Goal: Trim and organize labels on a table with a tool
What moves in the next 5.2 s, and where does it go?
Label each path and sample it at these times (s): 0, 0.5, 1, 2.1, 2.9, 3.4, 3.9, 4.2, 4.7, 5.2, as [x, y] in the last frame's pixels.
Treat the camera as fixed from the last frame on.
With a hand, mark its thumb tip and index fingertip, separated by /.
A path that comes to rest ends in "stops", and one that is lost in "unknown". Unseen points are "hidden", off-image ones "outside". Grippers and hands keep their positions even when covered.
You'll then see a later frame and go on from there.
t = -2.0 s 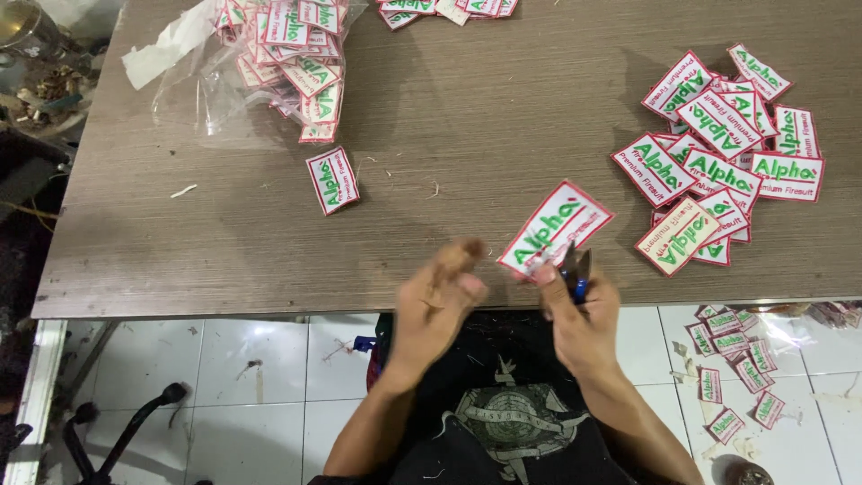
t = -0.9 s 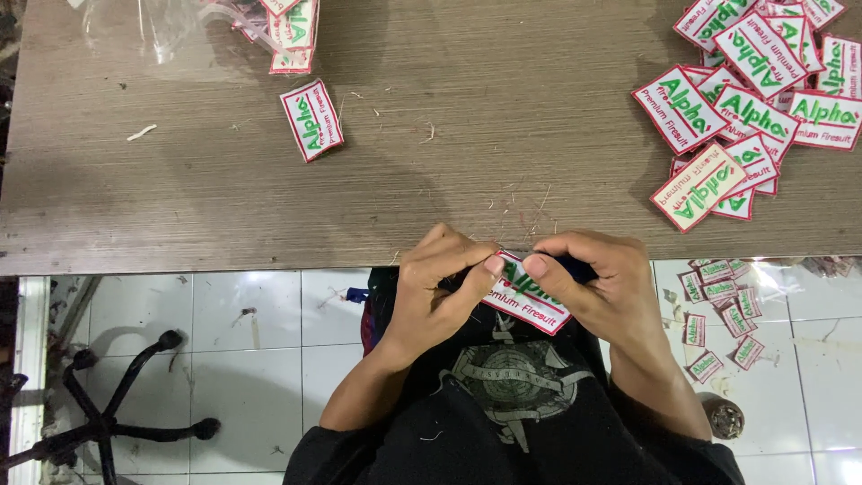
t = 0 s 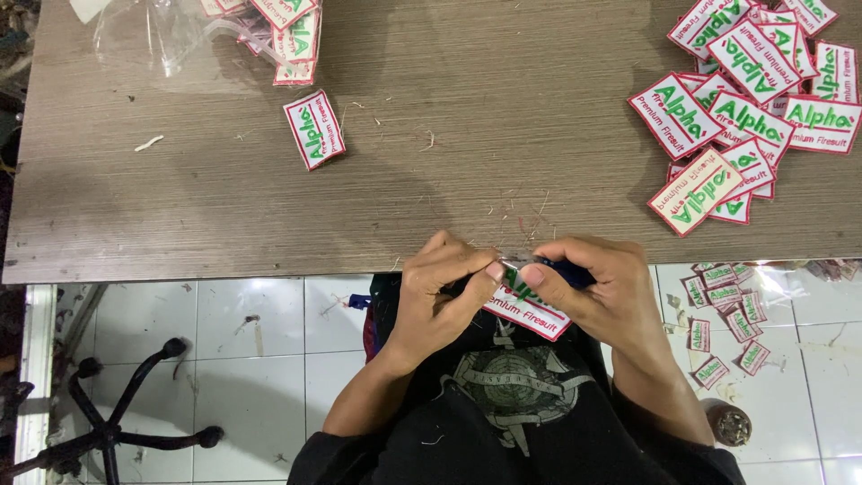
white Alpha label with red border: [520, 299] [527, 299] [524, 290] [503, 263] [501, 293] [491, 279] [500, 281] [505, 255] [500, 259] [516, 243]
blue-handled thread snips: [555, 269] [562, 271] [561, 266] [559, 246] [645, 230] [567, 252] [558, 254] [574, 233] [565, 243] [584, 234]
left hand: [504, 266]/[508, 265] [506, 268]/[513, 262] [512, 276]/[516, 260] [516, 257]/[512, 254] [507, 268]/[508, 258] [490, 254]/[498, 246] [506, 250]/[505, 236] [450, 423]/[470, 396] [488, 236]/[484, 227] [501, 297]/[480, 258]
right hand: [525, 268]/[532, 272] [530, 265]/[536, 274] [529, 276]/[536, 267] [524, 233]/[526, 251] [595, 242]/[588, 239] [539, 249]/[555, 240] [527, 253]/[532, 251] [538, 228]/[534, 237] [531, 233]/[531, 248] [545, 212]/[542, 228]

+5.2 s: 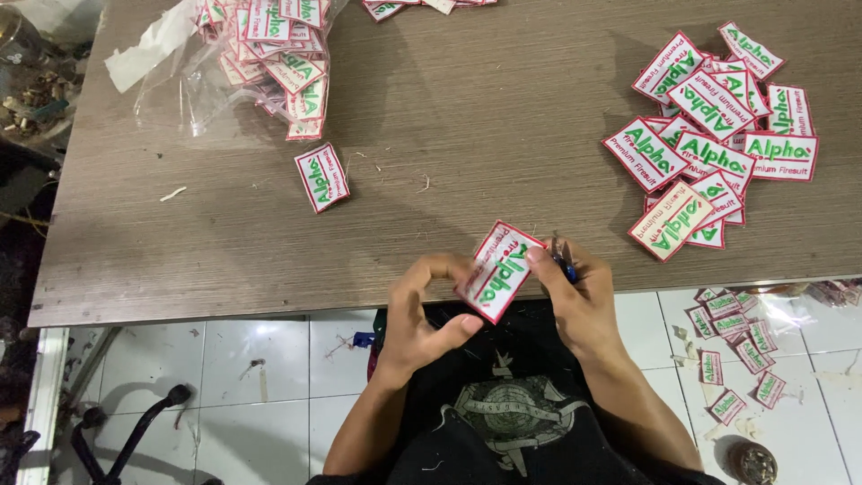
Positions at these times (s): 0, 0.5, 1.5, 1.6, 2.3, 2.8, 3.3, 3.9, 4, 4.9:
white Alpha label with red border: [501, 272] [480, 258] [488, 278] [489, 279] [476, 279] [470, 282] [469, 288] [481, 277] [484, 277] [481, 270]
blue-handled thread snips: [563, 263] [550, 261] [571, 283] [555, 285] [537, 282] [538, 276] [542, 289] [565, 297] [571, 284] [553, 287]
left hand: [488, 321]/[468, 287] [488, 281]/[484, 277] [476, 286]/[480, 290] [476, 287]/[480, 289] [489, 299]/[482, 283] [490, 281]/[482, 279] [485, 293]/[480, 291] [479, 277]/[479, 259] [475, 277]/[481, 268] [492, 275]/[492, 284]
right hand: [526, 244]/[525, 259] [522, 259]/[522, 266] [570, 303]/[555, 275] [542, 296]/[552, 279] [515, 281]/[540, 271] [518, 276]/[545, 268] [519, 285]/[540, 281] [531, 300]/[566, 272] [529, 299]/[560, 261] [534, 289]/[546, 274]

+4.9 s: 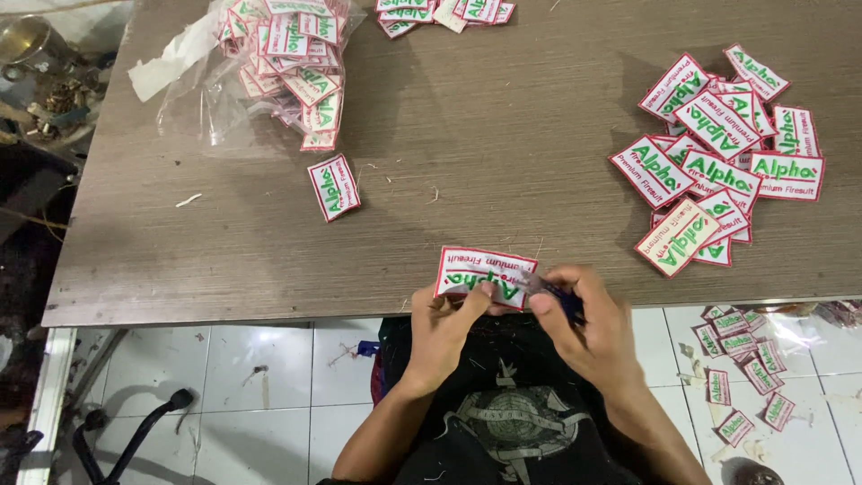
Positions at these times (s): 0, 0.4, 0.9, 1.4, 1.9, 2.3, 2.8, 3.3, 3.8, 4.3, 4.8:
white Alpha label with red border: [486, 278] [483, 287] [474, 296] [477, 291] [459, 282] [458, 280] [461, 282] [459, 283] [461, 287] [464, 293] [466, 305]
blue-handled thread snips: [558, 296] [544, 296] [547, 298] [605, 247] [574, 292] [539, 326] [532, 321] [535, 322] [568, 300] [541, 313] [538, 309]
left hand: [497, 283]/[497, 291] [491, 297]/[491, 309] [490, 303]/[489, 312] [475, 303]/[477, 313] [485, 295]/[480, 283] [466, 291]/[461, 319] [469, 290]/[474, 304] [471, 291]/[475, 290] [474, 296]/[478, 296] [488, 293]/[480, 321] [490, 305]/[497, 313]
right hand: [539, 297]/[551, 283] [523, 303]/[542, 283] [528, 302]/[539, 292] [570, 235]/[546, 245] [597, 298]/[560, 270] [516, 330]/[538, 314] [511, 323]/[536, 314] [520, 320]/[534, 310] [559, 301]/[555, 295] [526, 312]/[542, 300] [531, 318]/[533, 309]

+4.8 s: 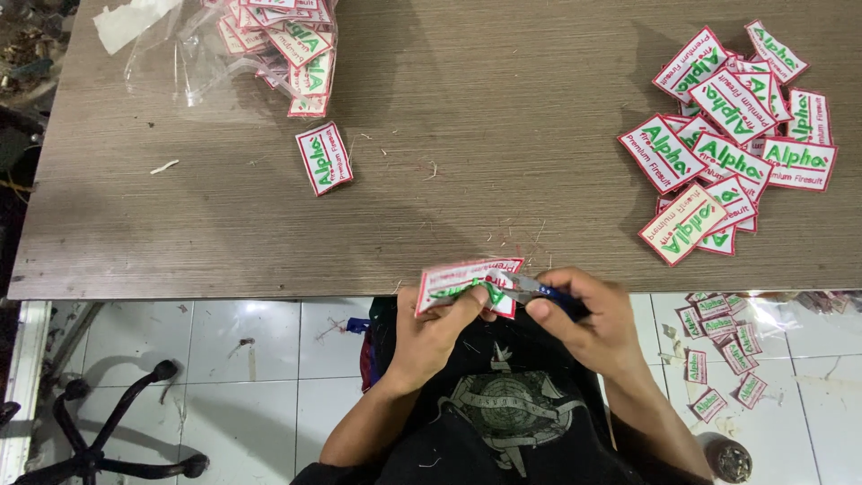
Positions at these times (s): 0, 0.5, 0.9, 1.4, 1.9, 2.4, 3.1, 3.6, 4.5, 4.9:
white Alpha label with red border: [469, 287] [471, 290] [473, 291] [476, 291] [469, 295] [468, 279] [472, 292] [475, 296] [475, 301] [473, 308]
blue-handled thread snips: [541, 292] [541, 298] [539, 302] [545, 329] [630, 269] [535, 311] [540, 310] [562, 301] [562, 298] [595, 282]
left hand: [494, 288]/[501, 296] [486, 309]/[488, 302] [489, 301]/[478, 325] [493, 296]/[497, 292] [488, 308]/[486, 296] [500, 286]/[493, 294] [494, 293]/[481, 323] [496, 306]/[491, 309] [499, 307]/[488, 321] [490, 308]/[470, 334]
right hand: [534, 301]/[536, 293] [524, 307]/[540, 284] [528, 304]/[539, 296] [531, 302]/[521, 294] [611, 244]/[606, 244] [520, 314]/[542, 299] [527, 316]/[546, 302] [543, 301]/[567, 292] [544, 296]/[565, 289] [579, 303]/[588, 285]

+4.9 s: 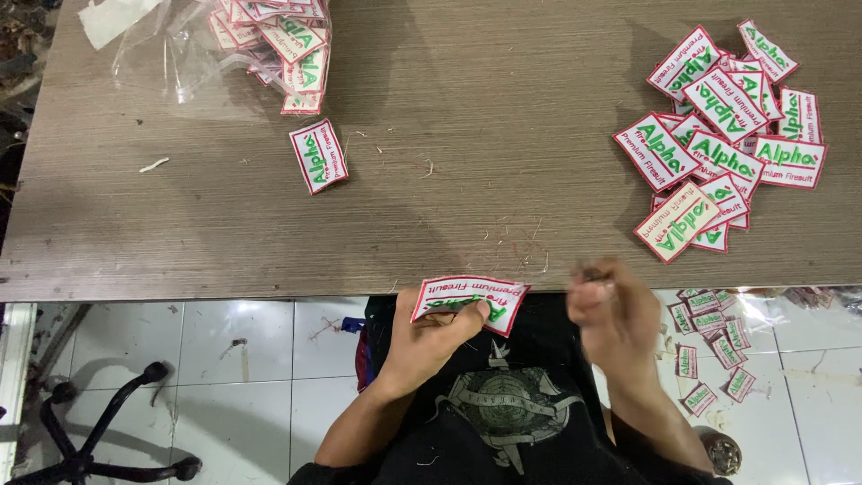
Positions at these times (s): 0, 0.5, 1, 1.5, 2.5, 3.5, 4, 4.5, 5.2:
white Alpha label with red border: [469, 304] [473, 304] [477, 300] [478, 297] [470, 298] [471, 301] [455, 270] [460, 286] [463, 282]
blue-handled thread snips: [590, 278] [563, 277] [707, 205] [556, 290] [529, 294] [533, 284] [588, 272] [538, 290] [551, 300]
left hand: [486, 305]/[467, 331] [506, 304]/[468, 336] [495, 305]/[468, 333] [505, 306]/[481, 322] [501, 292]/[493, 317] [490, 283]/[488, 294] [482, 272]/[475, 264] [489, 282]/[484, 284] [486, 282]/[480, 275]
right hand: [575, 298]/[583, 280] [518, 274]/[518, 274] [689, 174]/[681, 174] [539, 282]/[537, 270] [528, 272]/[517, 278] [518, 285]/[524, 274] [568, 275]/[564, 254] [517, 291]/[533, 281] [530, 298]/[548, 290]

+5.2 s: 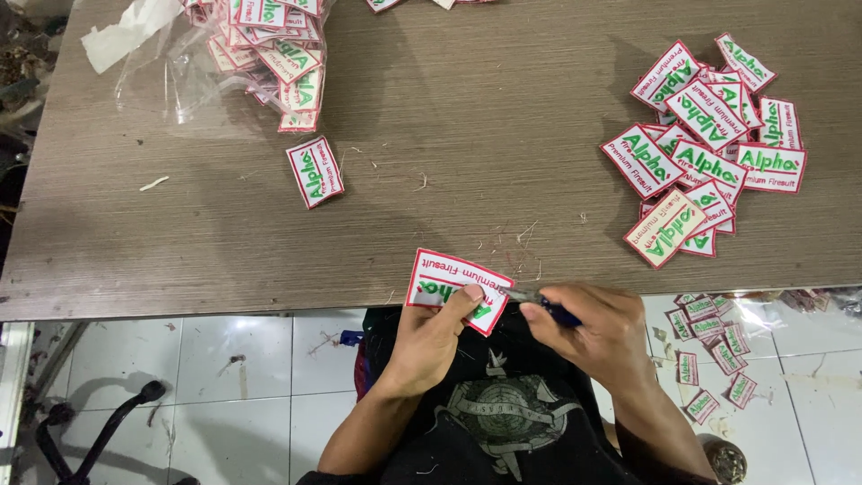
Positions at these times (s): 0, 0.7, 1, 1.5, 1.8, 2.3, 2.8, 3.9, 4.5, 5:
white Alpha label with red border: [459, 290] [460, 297] [463, 297] [466, 296] [460, 292] [473, 307] [484, 301] [488, 333] [489, 333] [487, 320]
blue-handled thread snips: [545, 306] [550, 310] [566, 317] [562, 286] [585, 269] [539, 303] [545, 312] [547, 306] [557, 318] [559, 309]
left hand: [482, 289]/[476, 283] [482, 303]/[475, 291] [497, 291]/[497, 314] [497, 293]/[500, 293] [488, 293]/[491, 286] [499, 319]/[501, 298] [475, 279]/[483, 275] [491, 310]/[494, 285] [491, 318]/[484, 255] [420, 244]/[425, 232]
right hand: [525, 304]/[542, 296] [529, 307]/[547, 290] [522, 332]/[543, 295] [507, 318]/[535, 278] [557, 260]/[538, 266] [505, 309]/[507, 290] [523, 317]/[543, 300] [535, 299]/[542, 286] [553, 318]/[551, 310] [536, 311]/[544, 323]

